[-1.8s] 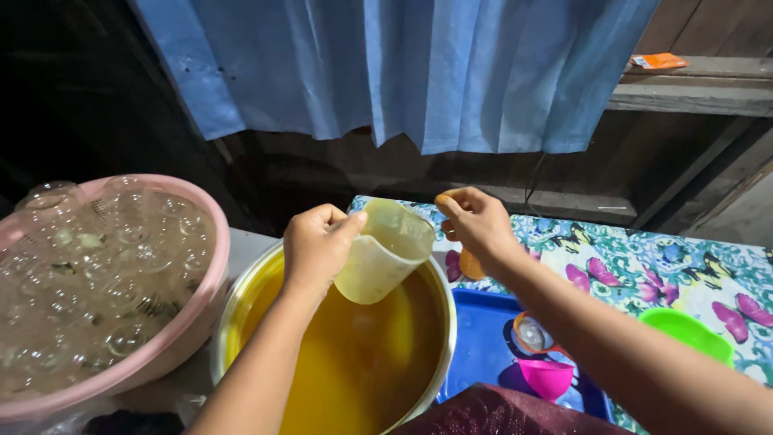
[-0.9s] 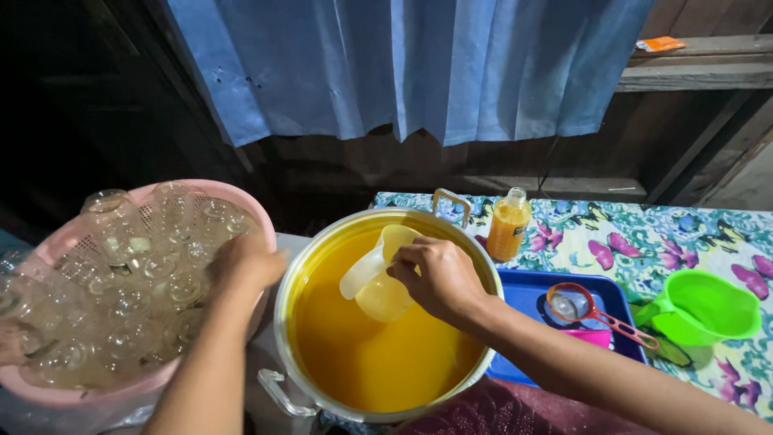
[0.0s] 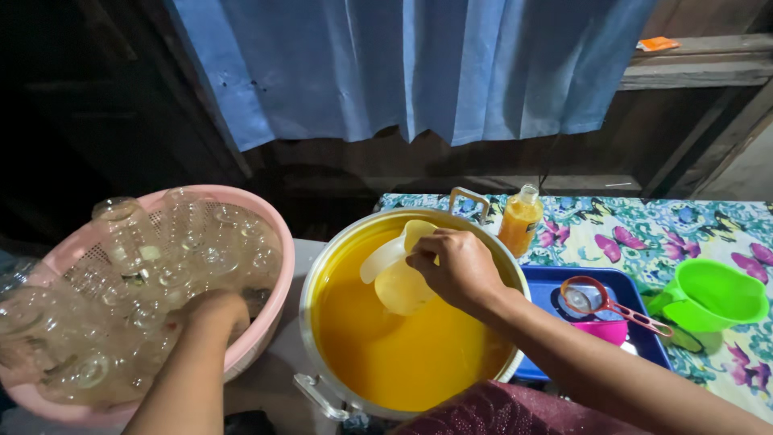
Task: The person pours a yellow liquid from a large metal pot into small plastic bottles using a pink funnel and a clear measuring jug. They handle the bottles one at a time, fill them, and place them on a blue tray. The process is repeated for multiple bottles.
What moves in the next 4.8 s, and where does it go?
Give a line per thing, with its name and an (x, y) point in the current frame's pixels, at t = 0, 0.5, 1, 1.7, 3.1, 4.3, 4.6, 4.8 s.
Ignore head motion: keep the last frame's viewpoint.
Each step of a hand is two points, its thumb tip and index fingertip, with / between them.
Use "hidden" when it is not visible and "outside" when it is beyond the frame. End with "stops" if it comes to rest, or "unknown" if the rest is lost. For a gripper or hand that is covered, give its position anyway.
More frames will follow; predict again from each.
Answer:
translucent measuring jug: (405, 271) (408, 269) (412, 278) (415, 261) (633, 241) (625, 234) (629, 227) (633, 214)
clear plastic bottle: hidden hidden hidden (243, 226) (588, 270) (556, 307) (566, 312) (589, 326)
left hand: (233, 337)/(225, 320) (243, 325)/(233, 309) (244, 326)/(231, 315) (181, 222)/(189, 212) (561, 298)/(530, 258) (556, 331)/(510, 287) (555, 341)/(503, 280) (540, 268)/(526, 251)
right hand: (416, 260)/(416, 256) (416, 256)/(416, 252) (419, 254)/(416, 246) (430, 257)/(425, 243) (658, 243)/(647, 231) (654, 242)/(641, 230) (655, 235)/(647, 226) (652, 225)/(646, 216)

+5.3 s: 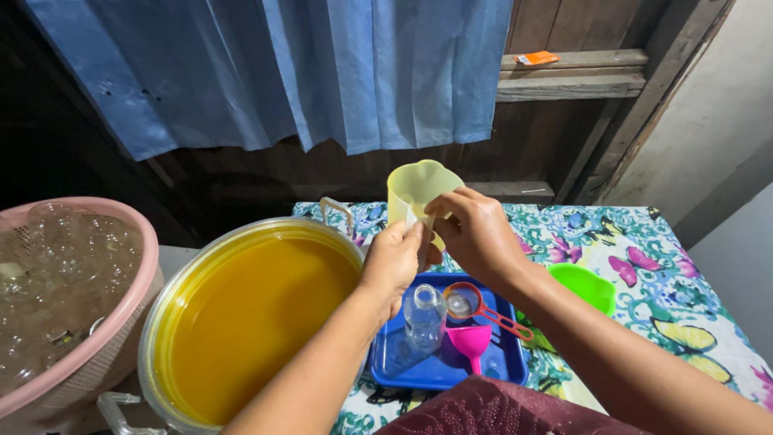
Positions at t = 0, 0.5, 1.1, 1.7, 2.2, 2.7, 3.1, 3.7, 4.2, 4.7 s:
translucent measuring jug: (420, 198) (385, 201) (353, 203) (340, 206) (329, 205) (332, 215) (339, 236) (350, 259) (360, 258) (364, 264)
pink funnel: (470, 343) (463, 348) (420, 237) (414, 288) stops
small red strainer: (470, 303) (470, 303) (470, 303) (465, 305) (472, 272) (426, 283) (433, 283) stops
left hand: (422, 222)/(437, 232) (366, 205)/(377, 220) (332, 199)/(345, 219) (318, 200)/(331, 220) (300, 197)/(315, 221) (300, 202)/(295, 230) (319, 216)/(306, 241) (346, 239)/(325, 255) (362, 239)/(347, 245) (379, 241)/(372, 240)
right hand: (437, 220)/(430, 209) (472, 353)/(463, 334) (438, 259)/(436, 253) (484, 289)/(478, 264) (505, 292)/(496, 289) (479, 282)/(462, 275) (488, 272)/(485, 267) (500, 289)/(496, 277) stops

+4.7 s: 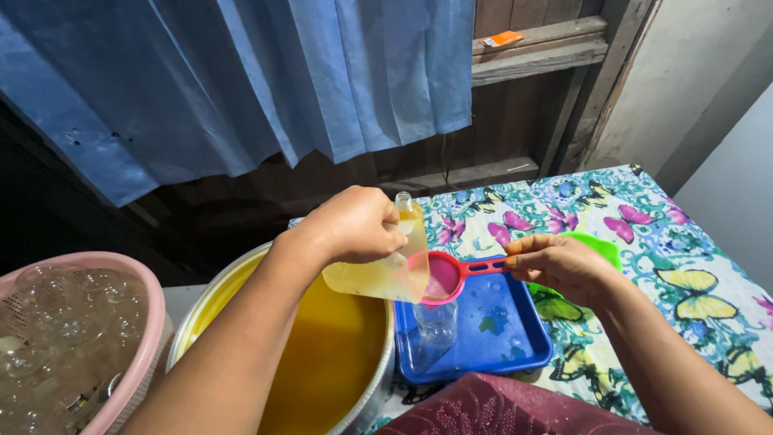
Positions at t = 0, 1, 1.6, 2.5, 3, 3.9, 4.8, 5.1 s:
translucent measuring jug: (382, 266) (400, 262) (300, 269) (297, 315) (322, 282) (373, 266) stops
left hand: (393, 240)/(385, 240) (422, 243)/(417, 239) (289, 249)/(281, 255) (280, 298)/(277, 312) (284, 266)/(284, 282) (366, 237)/(353, 241) (375, 236)/(360, 239) (377, 236)/(362, 239)

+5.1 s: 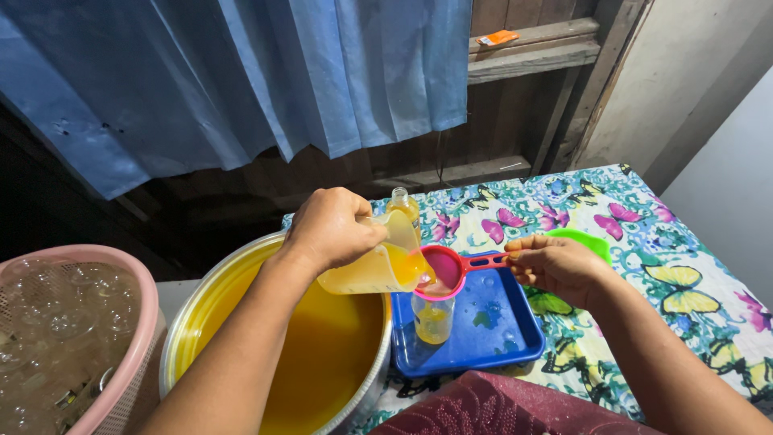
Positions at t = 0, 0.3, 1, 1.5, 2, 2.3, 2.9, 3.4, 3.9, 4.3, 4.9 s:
translucent measuring jug: (376, 260) (376, 260) (380, 257) (382, 257) (385, 258) (388, 260) (393, 254) (400, 244) (401, 228) (330, 245) (279, 282)
left hand: (374, 230)/(359, 234) (372, 230)/(363, 233) (372, 228)/(371, 229) (377, 229)/(374, 226) (382, 228)/(374, 227) (386, 230)/(380, 231) (392, 236)/(389, 236) (404, 236)/(397, 233) (412, 233)/(402, 238) (318, 228)/(311, 229) (301, 296)/(297, 301)

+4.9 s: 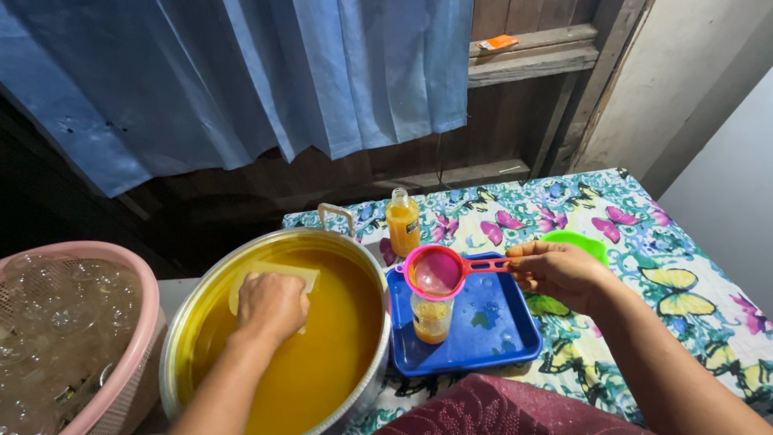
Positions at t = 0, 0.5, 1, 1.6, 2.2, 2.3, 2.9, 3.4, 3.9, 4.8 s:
translucent measuring jug: (280, 283) (314, 307) (337, 278) (372, 257) (380, 260) (381, 259) (384, 259) (385, 260) (391, 261) (406, 240)
left hand: (302, 297)/(297, 302) (309, 293)/(301, 296) (314, 258)/(312, 271) (365, 230)/(354, 229) (376, 235)/(368, 235) (376, 234)/(368, 234) (379, 232)/(373, 232) (382, 234)/(376, 231) (388, 233)/(384, 234) (414, 240)/(405, 241)

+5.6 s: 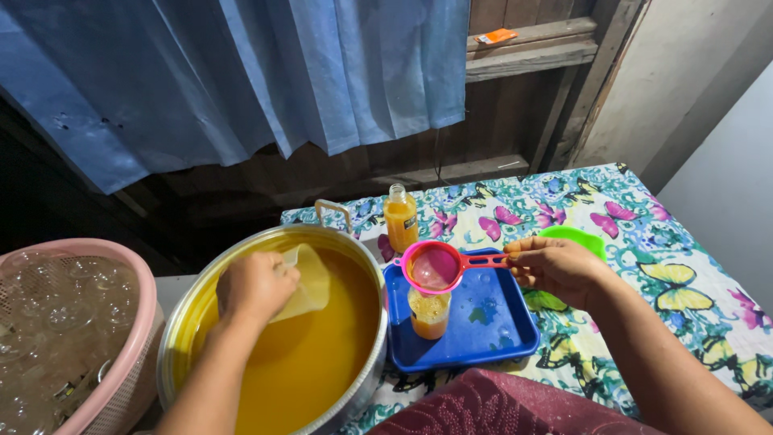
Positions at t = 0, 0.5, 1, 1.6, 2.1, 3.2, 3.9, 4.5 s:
translucent measuring jug: (297, 284) (305, 314) (335, 272) (374, 251) (383, 253) (395, 250) (402, 247) (404, 240)
left hand: (291, 270)/(284, 269) (307, 296)/(301, 294) (316, 250)/(313, 260) (369, 225)/(357, 227) (382, 225)/(376, 224) (390, 226)/(386, 229) (403, 233)/(398, 235) (412, 241)/(405, 242)

